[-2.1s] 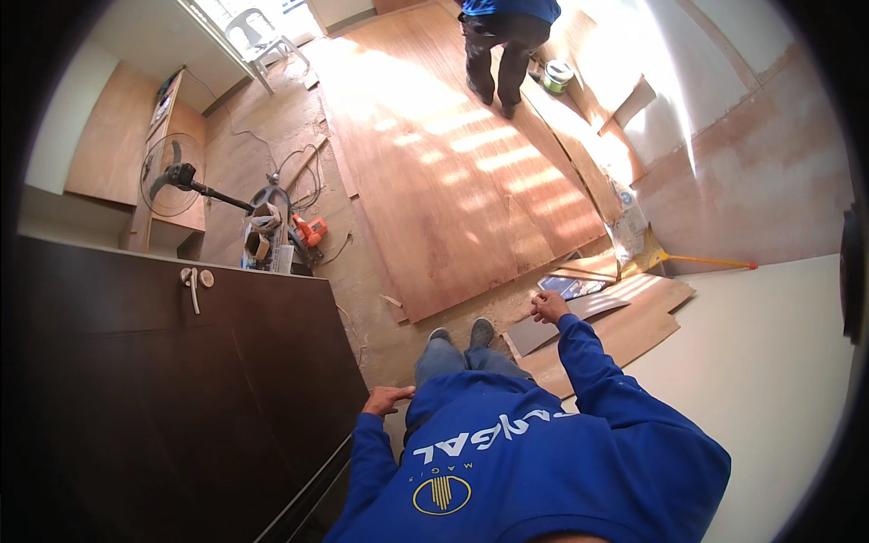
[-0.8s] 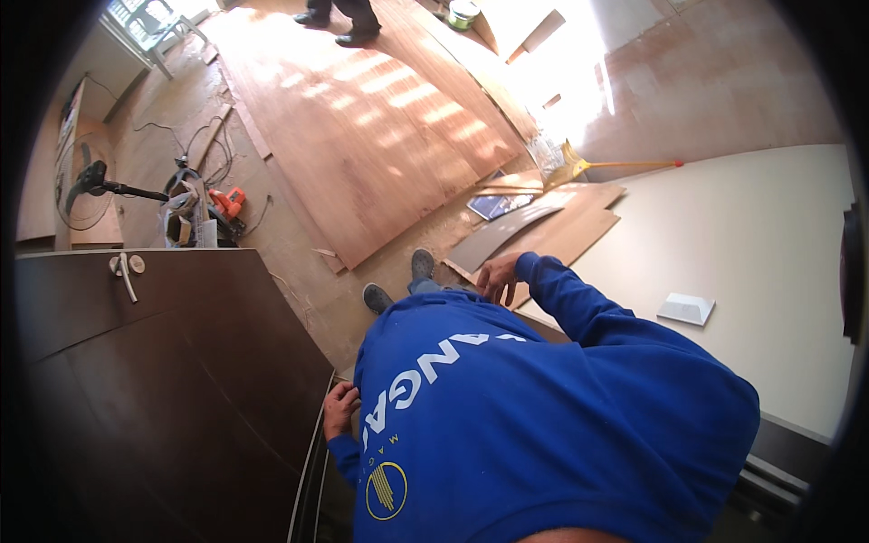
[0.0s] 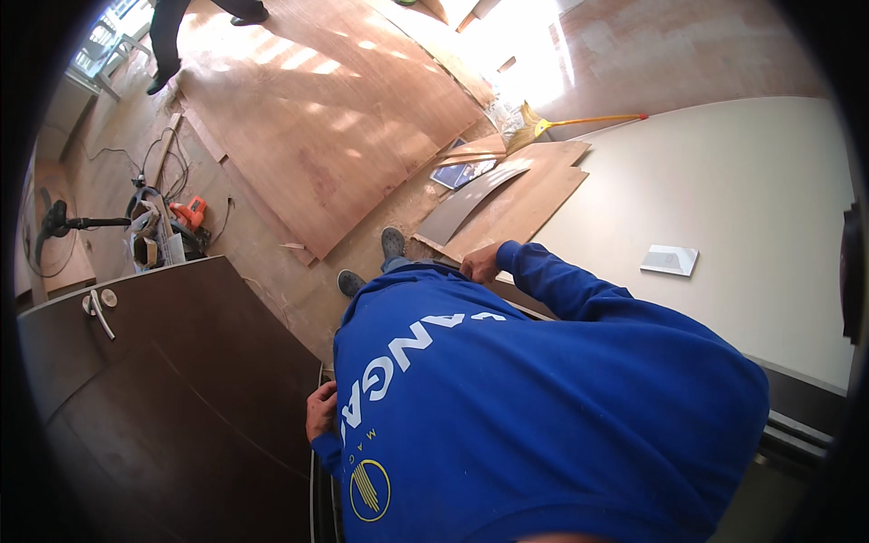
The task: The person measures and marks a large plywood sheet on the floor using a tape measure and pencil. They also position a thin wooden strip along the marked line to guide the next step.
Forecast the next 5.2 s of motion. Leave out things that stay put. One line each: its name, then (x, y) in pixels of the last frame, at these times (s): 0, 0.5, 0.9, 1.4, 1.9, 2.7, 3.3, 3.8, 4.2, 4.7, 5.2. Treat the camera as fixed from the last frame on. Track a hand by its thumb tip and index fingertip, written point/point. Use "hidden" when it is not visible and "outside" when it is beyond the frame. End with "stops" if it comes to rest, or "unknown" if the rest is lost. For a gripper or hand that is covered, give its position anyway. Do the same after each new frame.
left hand: (342, 392)/(343, 385) (345, 395)/(350, 393) (341, 390)/(350, 386) (337, 379)/(349, 374) (336, 375)/(349, 370) (333, 382)/(345, 380) (302, 385)/(308, 384) (317, 393)/(323, 393) (303, 389)/(308, 387) (328, 386)/(333, 386) (308, 370)/(313, 369)
right hand: (477, 290)/(466, 291) (474, 299)/(471, 296) (463, 295)/(462, 291) (464, 288)/(465, 285) (466, 292)/(451, 285) (473, 278)/(466, 274) (445, 238)/(449, 244) (444, 272)/(446, 276) (430, 251)/(434, 255) (426, 257)/(430, 262) (439, 255)/(441, 260)

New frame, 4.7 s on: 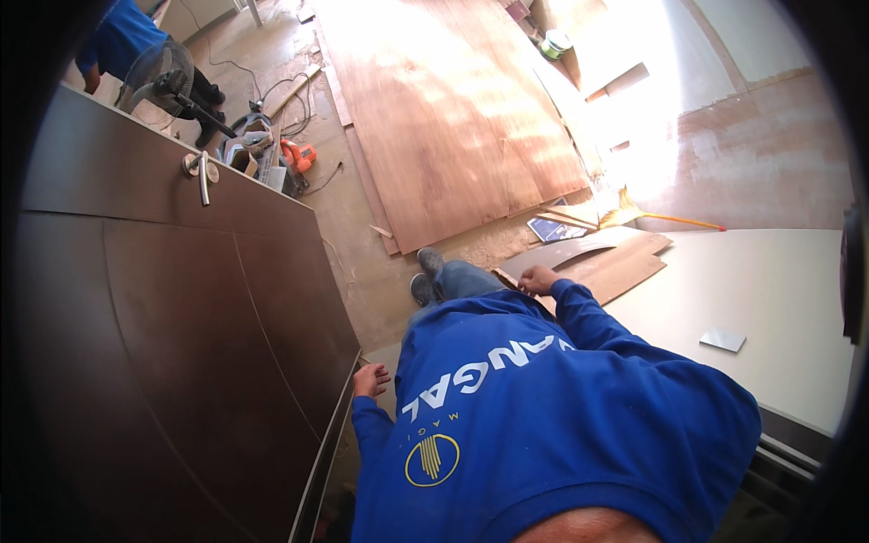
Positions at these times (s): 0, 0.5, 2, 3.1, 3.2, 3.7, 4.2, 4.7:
left hand: (378, 365)/(382, 367) (367, 342)/(371, 344) (410, 330)/(412, 334) (353, 223)/(356, 229) (353, 209)/(356, 215) (303, 142)/(307, 147) (266, 99)/(267, 104) (243, 40)/(247, 43)
right hand: (521, 284)/(521, 290) (533, 286)/(532, 292) (520, 247)/(523, 256) (440, 181)/(437, 171) (433, 160)/(432, 153) (409, 111)/(414, 119) (340, 19)/(346, 22) outside

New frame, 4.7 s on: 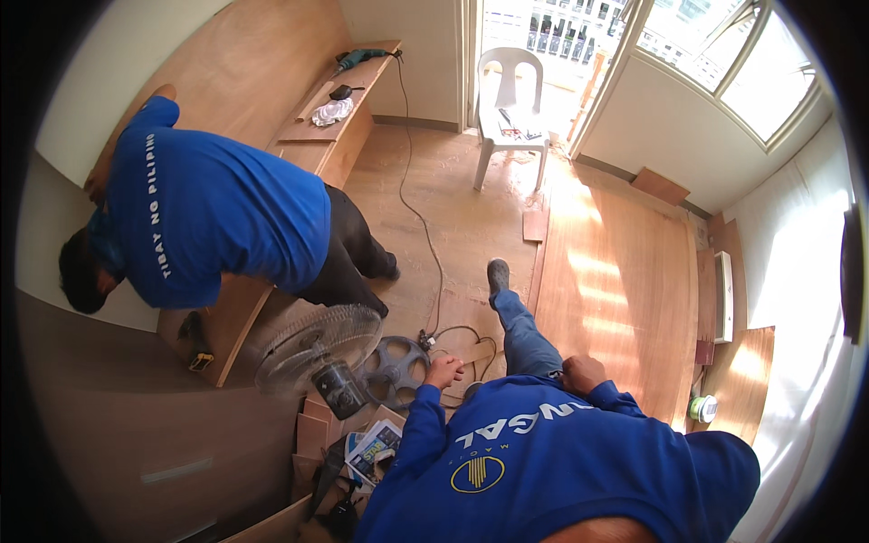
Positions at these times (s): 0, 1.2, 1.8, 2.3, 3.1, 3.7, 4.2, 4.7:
black tape measure with green blade: (341, 92) (341, 92) (350, 90) (461, 132) (510, 217) (558, 329) (598, 459) (576, 526)
left hand: (461, 361)/(463, 365) (357, 107)/(345, 103) (358, 94)/(342, 89) (467, 127)/(467, 133) (518, 192)/(497, 242) (555, 307)/(540, 348) (577, 458)/(570, 452) (562, 503)/(559, 498)
right hand: (564, 377)/(569, 376) (530, 112)/(536, 115) (515, 100)/(518, 100) (462, 102)/(462, 106) (514, 213)/(503, 222) (546, 335)/(540, 330) (492, 512)/(486, 507) outside

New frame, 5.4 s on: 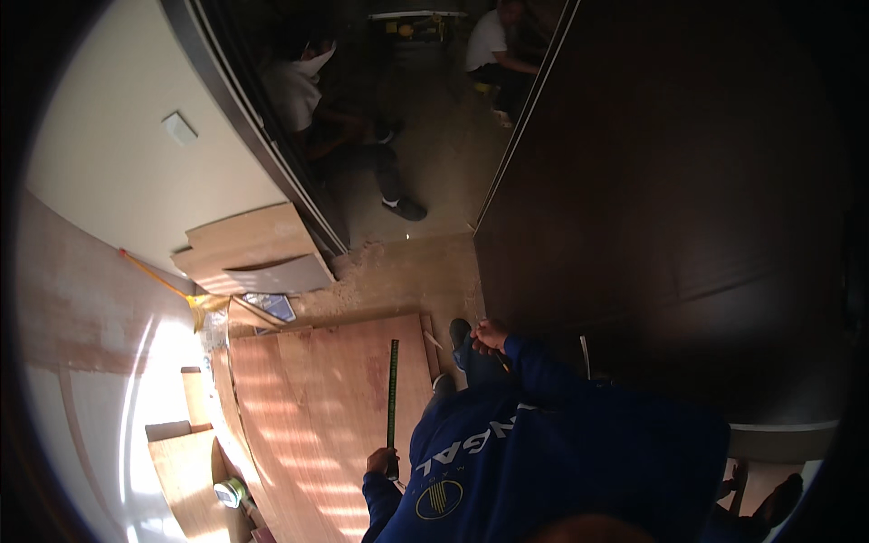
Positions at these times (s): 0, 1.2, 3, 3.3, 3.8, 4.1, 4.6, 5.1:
black tape measure with green blade: (391, 466) (369, 243) (390, 179) (420, 253) (476, 260) (496, 257) (470, 269) (435, 261)
black pencil with yellow end: (501, 361) (515, 72) hidden hidden hidden hidden hidden hidden
left hand: (391, 450)/(394, 451) (365, 264)/(366, 270) (411, 146)/(411, 146) (421, 249)/(422, 252) (466, 253)/(467, 257) (476, 264)/(481, 261) (449, 276)/(453, 271) (420, 276)/(425, 269)
right hand: (475, 331)/(472, 339) (520, 43)/(540, 39) (473, 160)/(475, 163) (482, 156)/(487, 158) (458, 148)/(461, 146) (415, 157)/(418, 152) (409, 221)/(407, 214) (344, 288)/(342, 283)

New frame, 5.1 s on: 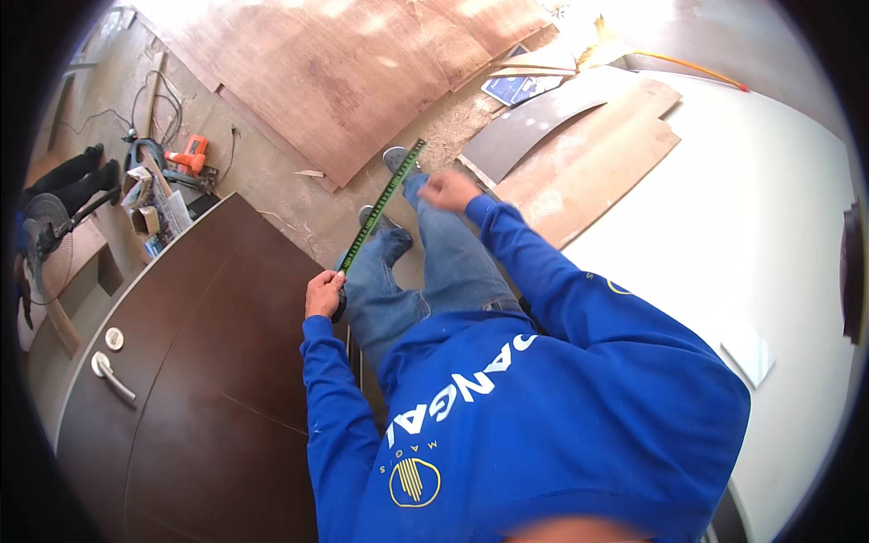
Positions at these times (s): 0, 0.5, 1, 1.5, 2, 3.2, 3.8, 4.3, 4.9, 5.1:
black tape measure with green blade: (337, 301) (339, 214) (339, 199) (337, 202) stops
black pencil with yellow end: hidden (467, 136) (434, 128) (428, 123) (460, 107) stops
left hand: (340, 273)/(342, 282) (349, 199)/(347, 207) (345, 185)/(345, 190) (342, 186)/(343, 190) (336, 189)/(336, 193) stops
right hand: (420, 195)/(429, 196) (430, 123)/(431, 124) (407, 122)/(406, 119) (404, 111)/(404, 108) (440, 89)/(441, 86) stops

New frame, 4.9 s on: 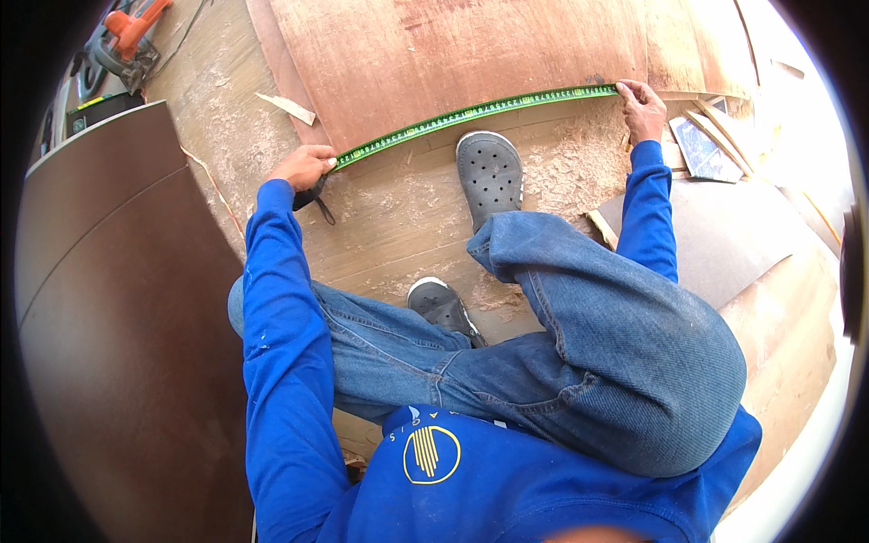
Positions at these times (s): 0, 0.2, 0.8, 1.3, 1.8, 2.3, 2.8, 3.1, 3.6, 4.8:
black tape measure with green blade: (308, 194) (309, 194) (308, 193) (310, 193) (309, 190) (297, 194) (307, 192) (296, 175) (264, 105) (267, 105)
black pencil with yellow end: (627, 141) (627, 142) (627, 140) (642, 135) (648, 138) (665, 127) (620, 99) (631, 89) (611, 12) (613, 15)
left hand: (332, 162)/(334, 163) (332, 163)/(336, 162) (333, 163)/(337, 162) (334, 163)/(340, 160) (335, 162)/(336, 163) (323, 164)/(326, 166) (324, 165)/(324, 169) (318, 149)/(318, 148) (294, 84)/(297, 89) (295, 84)/(301, 85)
right hand: (618, 85)/(620, 83) (619, 85)/(620, 84) (619, 83)/(621, 81) (654, 100)/(648, 95) (650, 104)/(653, 100) (669, 118)/(672, 93) (624, 85)/(629, 80) (622, 68)/(630, 59) (596, 1)/outside (597, 4)/outside

